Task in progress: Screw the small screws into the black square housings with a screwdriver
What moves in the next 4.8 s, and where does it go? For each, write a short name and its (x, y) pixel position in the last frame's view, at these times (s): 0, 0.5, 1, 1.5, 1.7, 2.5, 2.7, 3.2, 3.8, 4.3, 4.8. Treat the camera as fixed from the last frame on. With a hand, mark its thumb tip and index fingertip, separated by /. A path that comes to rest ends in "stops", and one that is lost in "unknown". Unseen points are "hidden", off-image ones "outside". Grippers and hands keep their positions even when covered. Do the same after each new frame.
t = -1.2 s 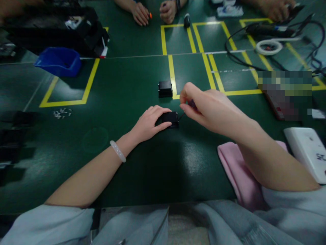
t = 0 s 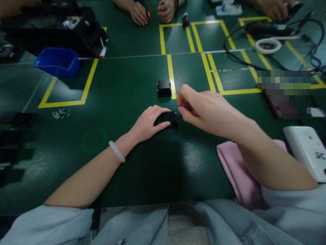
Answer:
right hand: (181, 109)/(179, 104) (179, 106)/(182, 104) (181, 106)/(181, 102) (183, 106)/(178, 100) (182, 107)/(178, 101) (182, 108)/(177, 104) (184, 112)/(178, 106) (180, 107)/(180, 104) (180, 110)/(183, 108) (176, 108)/(179, 105) (173, 100)/(177, 99)

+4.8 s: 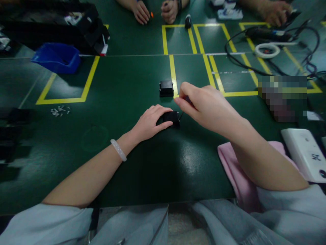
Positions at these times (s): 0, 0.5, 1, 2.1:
right hand: (177, 100)/(180, 99) (186, 104)/(180, 97) (182, 106)/(180, 102) (177, 107)/(181, 107)

